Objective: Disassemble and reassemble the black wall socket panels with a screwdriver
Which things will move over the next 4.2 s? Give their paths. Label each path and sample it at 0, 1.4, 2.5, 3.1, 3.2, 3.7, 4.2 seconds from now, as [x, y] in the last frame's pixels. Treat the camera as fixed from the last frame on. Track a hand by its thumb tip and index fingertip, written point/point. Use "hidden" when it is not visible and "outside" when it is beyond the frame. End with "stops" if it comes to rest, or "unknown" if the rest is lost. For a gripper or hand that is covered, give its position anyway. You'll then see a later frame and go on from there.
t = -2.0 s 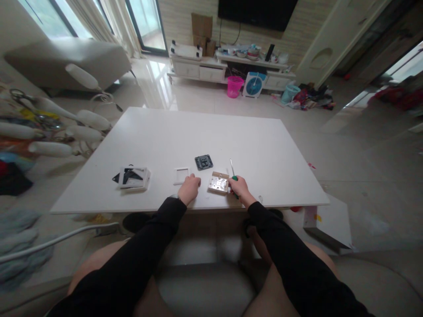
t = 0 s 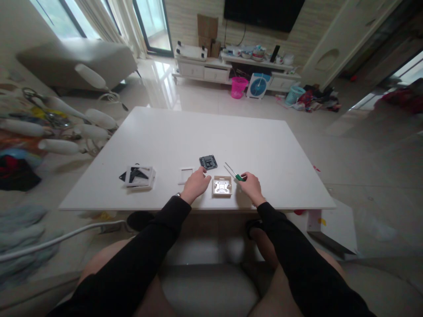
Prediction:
black socket panel with white face: [208, 162] [209, 168] [210, 164] [228, 156] [226, 159] [219, 163] [218, 162]
left hand: [208, 176]/[207, 173] [207, 168]/[208, 164] [211, 167]/[212, 161] [223, 155]/[228, 147] [219, 154]/[229, 150] [218, 158]/[221, 157] [214, 153]/[217, 155]
right hand: [239, 181]/[240, 178] [247, 174]/[247, 167] [238, 160]/[236, 161] [237, 157]/[236, 152] [234, 161]/[235, 156] [231, 159]/[230, 160] [229, 158]/[228, 162]

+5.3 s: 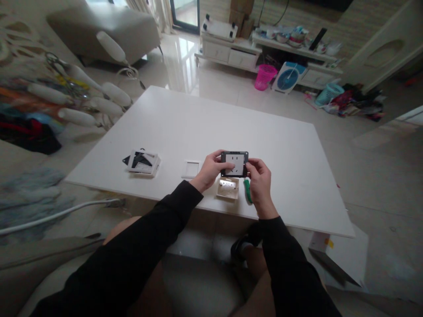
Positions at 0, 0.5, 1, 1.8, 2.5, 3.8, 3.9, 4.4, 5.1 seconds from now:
left hand: [235, 166]/[231, 156] [235, 160]/[234, 160] [236, 159]/[235, 161] [234, 160]/[233, 163] [234, 160]/[233, 163] [235, 161]/[234, 164] [235, 160]/[233, 165] [234, 159]/[231, 165] [223, 150]/[224, 161]

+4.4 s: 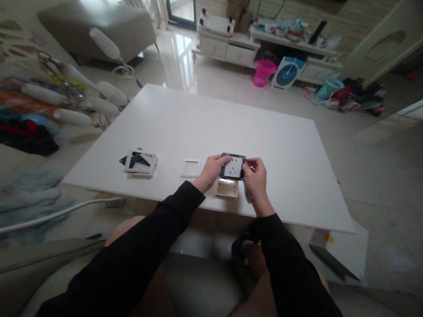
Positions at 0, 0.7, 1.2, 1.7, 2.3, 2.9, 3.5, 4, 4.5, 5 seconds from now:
black socket panel with white face: [233, 166] [232, 167] [236, 163] [236, 176] [229, 183] stops
beige socket mounting box: [227, 187] [227, 187] [227, 187] [227, 187] [227, 187] [231, 195] [229, 197] stops
left hand: [232, 158]/[230, 164] [222, 148]/[223, 159] [227, 157]/[229, 158] [228, 191]/[237, 168] [228, 192]/[230, 180] [226, 194]/[232, 181] [226, 195]/[232, 182] [225, 195]/[229, 181] [219, 194]/[222, 181] [219, 194]/[221, 181]
right hand: [244, 164]/[246, 163] [243, 164]/[245, 163] [246, 162]/[249, 154] [244, 175]/[245, 167] [244, 176]/[243, 173] [236, 195]/[231, 180] [236, 195]/[230, 179] [235, 196]/[231, 181] stops

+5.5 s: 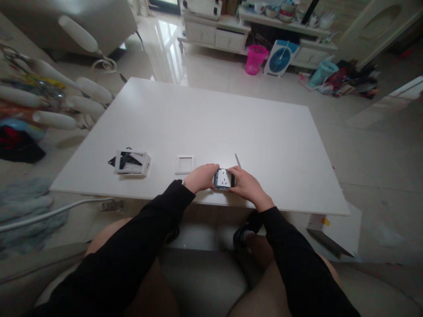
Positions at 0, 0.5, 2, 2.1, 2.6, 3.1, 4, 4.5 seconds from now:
green-handled screwdriver: [237, 160] [237, 160] [242, 173] [242, 173] [242, 167] [254, 151] stops
left hand: [216, 187]/[217, 176] [217, 187]/[217, 176] [196, 182]/[197, 180] [196, 182]/[197, 181] [201, 172]/[202, 175] [216, 160]/[215, 161] [217, 162]/[218, 163] [217, 161]/[218, 163]
right hand: [230, 188]/[225, 174] [229, 190]/[227, 174] [244, 179]/[243, 173] [244, 180]/[243, 174] [246, 174]/[245, 167] [268, 145]/[275, 145] [264, 145]/[269, 146] [266, 144]/[271, 146]

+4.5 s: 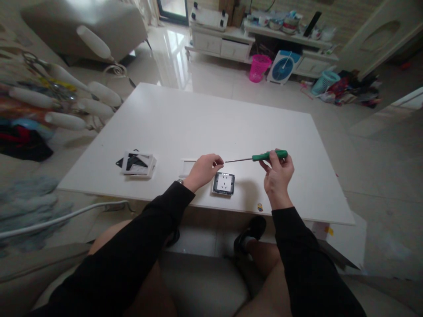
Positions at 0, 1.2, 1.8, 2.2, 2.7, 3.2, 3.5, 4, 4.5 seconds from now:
green-handled screwdriver: [256, 158] [258, 159] [261, 164] [255, 167] [254, 168] stops
small metal screw: [223, 163] [224, 170] [236, 179] [236, 183] hidden hidden hidden hidden hidden
left hand: [221, 166]/[223, 167] [227, 173]/[227, 169] [224, 197]/[227, 177] [224, 194]/[225, 181] [223, 190]/[229, 176] stops
right hand: [271, 150]/[275, 152] [277, 147]/[277, 147] [278, 149]/[279, 147] [264, 154]/[266, 150] [261, 156]/[265, 151] [260, 156]/[263, 152] [256, 158]/[260, 152] [259, 157]/[263, 153] [255, 159]/[259, 154]

